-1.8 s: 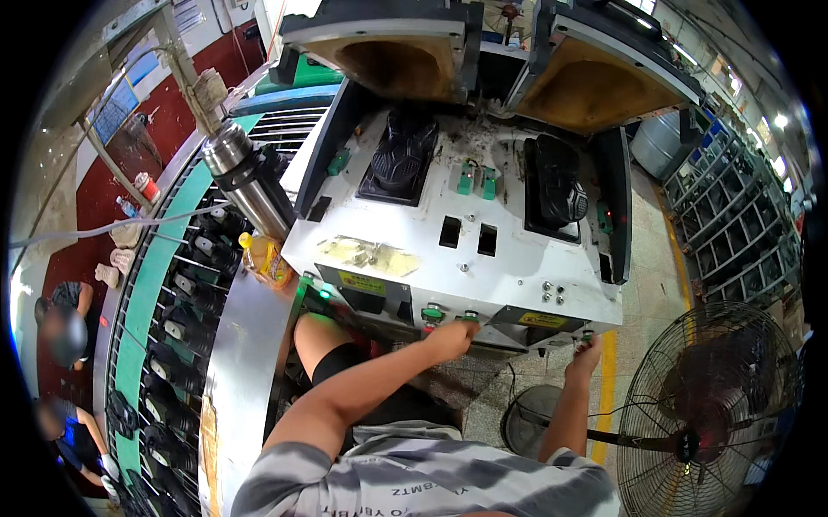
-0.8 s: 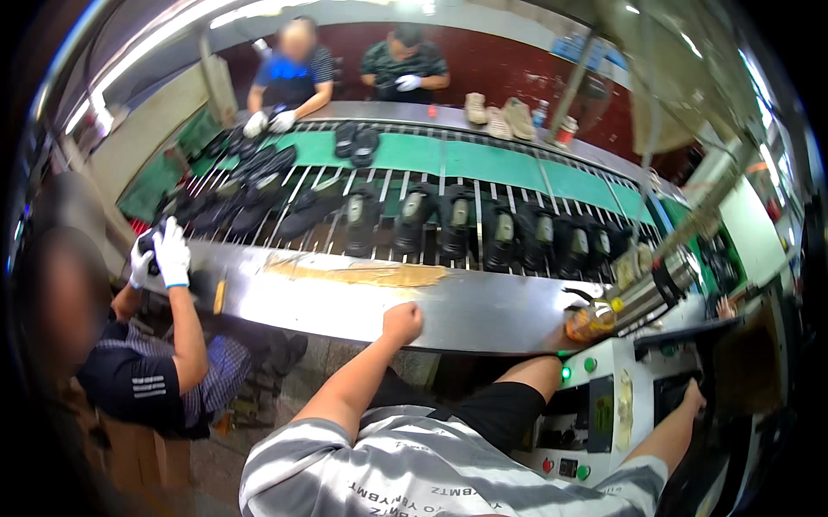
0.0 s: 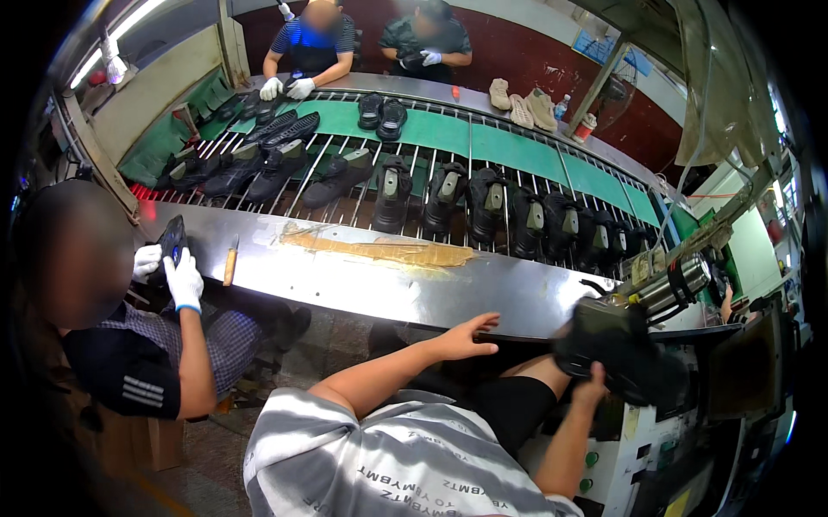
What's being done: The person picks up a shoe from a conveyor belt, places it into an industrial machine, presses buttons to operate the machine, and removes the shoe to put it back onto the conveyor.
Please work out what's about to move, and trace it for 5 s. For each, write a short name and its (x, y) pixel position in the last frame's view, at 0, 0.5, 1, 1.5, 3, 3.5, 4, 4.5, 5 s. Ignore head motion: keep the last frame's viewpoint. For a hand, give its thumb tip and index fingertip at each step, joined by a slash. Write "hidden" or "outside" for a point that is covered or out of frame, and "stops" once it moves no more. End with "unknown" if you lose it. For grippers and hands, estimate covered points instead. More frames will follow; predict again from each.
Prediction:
black strap shoe on a green last: (618, 352) (345, 252) (362, 252) (350, 261) stops
left hand: (493, 347)/(495, 312) (346, 285)/(325, 265) (374, 278)/(350, 262) (379, 171)/(381, 175) (424, 249)/(415, 253) (423, 249)/(415, 253) (419, 246)/(414, 247) stops
right hand: (593, 364)/(596, 355) (468, 327)/(470, 316) (552, 356)/(567, 353) (545, 347)/(556, 352) stops

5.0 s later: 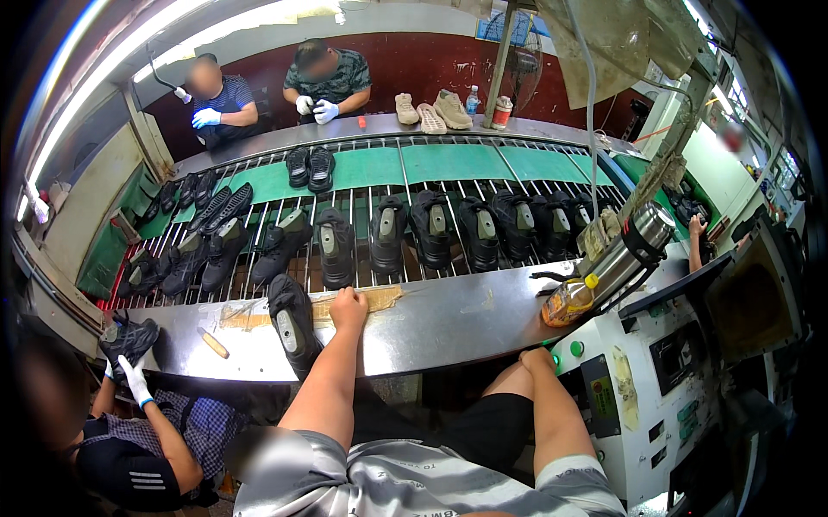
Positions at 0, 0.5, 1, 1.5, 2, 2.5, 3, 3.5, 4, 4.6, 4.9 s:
black strap shoe on a green last: (129, 341) (129, 341) (129, 341) (129, 341) (209, 282) (213, 288) (355, 344) (685, 405) (689, 355) (692, 344) (692, 344)
left hand: (359, 294)/(354, 298) (357, 294)/(353, 298) (365, 294)/(361, 298) (334, 306)/(338, 314) (211, 298)/(212, 302) (209, 307)/(218, 303) (271, 368)/(321, 327) (524, 388)/(530, 387) (436, 341)/(438, 343) (538, 367)/(537, 348) (538, 368)/(545, 368)
right hand: (523, 356)/(534, 357) (523, 356)/(533, 356) (526, 356)/(537, 356) (531, 355)/(542, 355) (531, 354)/(542, 353) (525, 357)/(534, 355) (435, 406)/(468, 334) (680, 413)/(686, 398) (698, 340)/(713, 347) (652, 403)/(664, 401) (696, 457)/(715, 458)

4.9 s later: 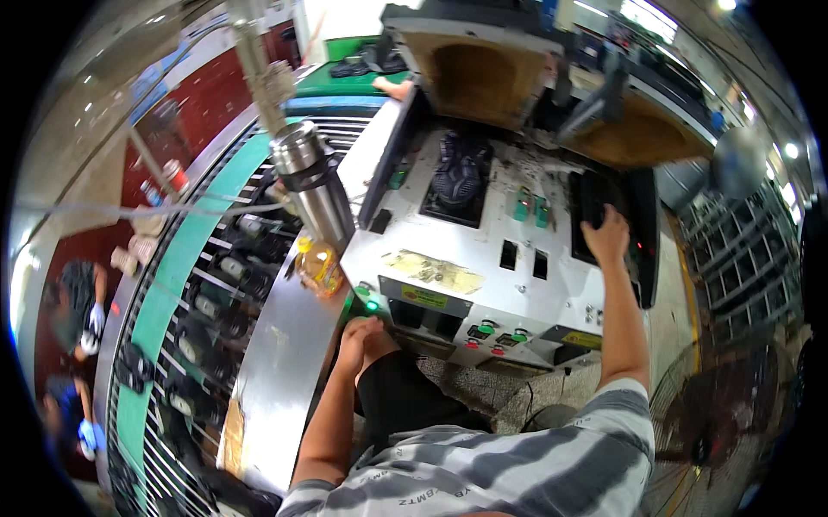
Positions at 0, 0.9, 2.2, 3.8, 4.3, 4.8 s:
black strap shoe on a green last: (243, 499) (241, 477) (236, 470) stops
black strap shoe on a green last: (599, 207) (637, 252) (226, 512) (177, 458) stops
left hand: (366, 328)/(373, 319) (252, 481)/(231, 482) (251, 508)/outside (230, 477)/(231, 478) stops
right hand: (585, 226)/(607, 207) (605, 259)/(626, 265) (277, 399)/(280, 396) (353, 327)/(344, 333) stops

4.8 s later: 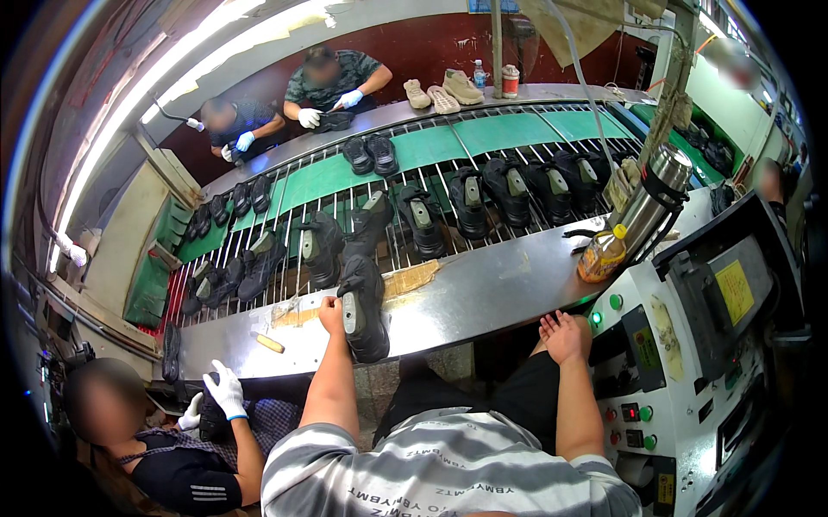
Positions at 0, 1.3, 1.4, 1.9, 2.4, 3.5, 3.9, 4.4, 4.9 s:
black strap shoe on a green last: (364, 308) (364, 308) (364, 308) (364, 308) (368, 311) (411, 293) stops
black strap shoe on a green last: hidden hidden hidden hidden (717, 290) (729, 322) (579, 264) (310, 333) (323, 316)
left hand: (335, 300)/(336, 301) (335, 300)/(335, 302) (336, 300)/(336, 302) (336, 301)/(337, 302) (342, 302)/(348, 296) (410, 333)/(404, 322) (454, 374)/(441, 333) (327, 360)/(300, 354) (338, 338)/(311, 336)
right hand: (566, 314)/(556, 311) (565, 316)/(555, 311) (565, 317)/(555, 311) (561, 318)/(556, 311) (693, 305)/(710, 294) (697, 317)/(720, 323) (556, 316)/(558, 285) (463, 339)/(457, 323) (469, 374)/(469, 362)

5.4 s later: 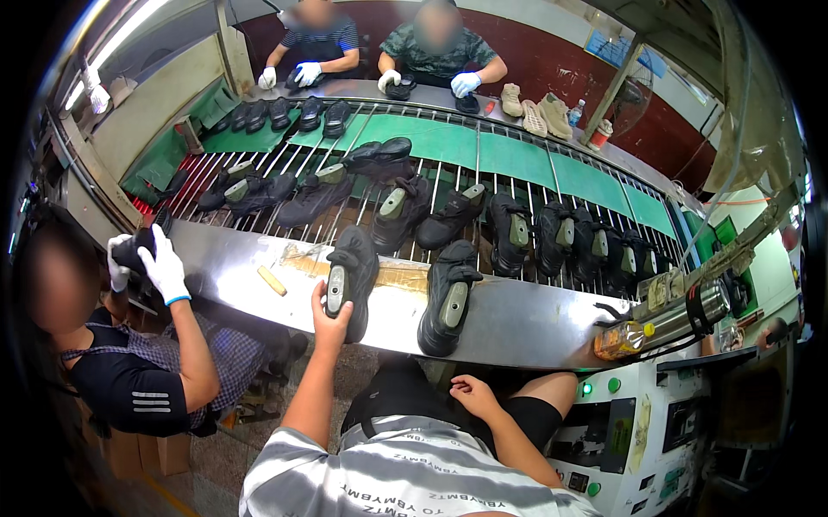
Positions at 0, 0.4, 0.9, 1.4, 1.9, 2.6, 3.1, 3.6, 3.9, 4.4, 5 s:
black strap shoe on a green last: (449, 297) (449, 297) (446, 293) (454, 253) (467, 217) (486, 240) (509, 269) stops
black strap shoe on a green last: (386, 168) (386, 168) (386, 168) (386, 168) (371, 158) (455, 250) (663, 495) outside outside outside hidden
black strap shoe on a green last: (378, 153) (378, 153) (394, 159) (331, 97) hidden hidden hidden hidden hidden hidden hidden
left hand: (347, 304)/(321, 281) (376, 190)/(378, 157) (382, 164)/(414, 145) (356, 160)/(364, 141) (374, 172)/(378, 161) (384, 276)/(417, 254) (564, 455)/(569, 453) (549, 459)/(549, 456) (548, 460)/(547, 457) (565, 504)/(564, 503) (395, 318)/(381, 303)
right hand: (452, 391)/(453, 383) (480, 367)/(481, 365) (416, 346)/(464, 318) (432, 280)/(474, 262) (452, 241)/(485, 235) (467, 302)/(498, 264) (649, 510)/(673, 512) outside outside outside (538, 389)/(540, 393)

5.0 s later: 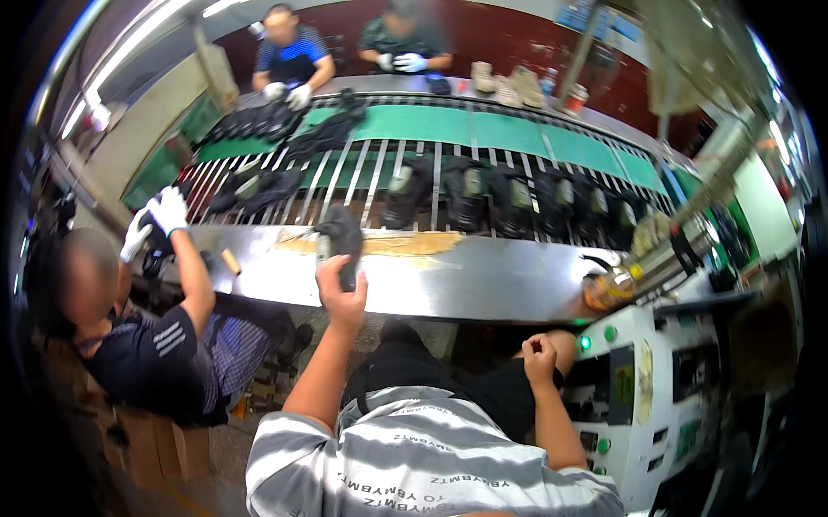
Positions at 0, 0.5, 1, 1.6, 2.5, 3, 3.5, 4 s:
black strap shoe on a green last: (340, 243) (346, 228) (363, 183) (359, 185) (369, 186) stops
black strap shoe on a green last: (321, 136) (321, 136) (321, 136) (321, 136) (329, 130) (320, 171) (614, 354) (711, 378)
left hand: (367, 276)/(352, 262) (354, 247)/(324, 234) (369, 204)/(342, 191) (364, 208)/(342, 193) (315, 153)/(317, 125) (301, 195)/(299, 180) (542, 363)/(540, 373) (526, 377)/(513, 387)
right hand: (526, 342)/(528, 346) (458, 286)/(461, 285) (458, 288)/(461, 288) (434, 356)/(438, 355) (454, 409)/(457, 413) (454, 362)/(457, 366) (616, 382)/(596, 328) (722, 367)/(739, 383)

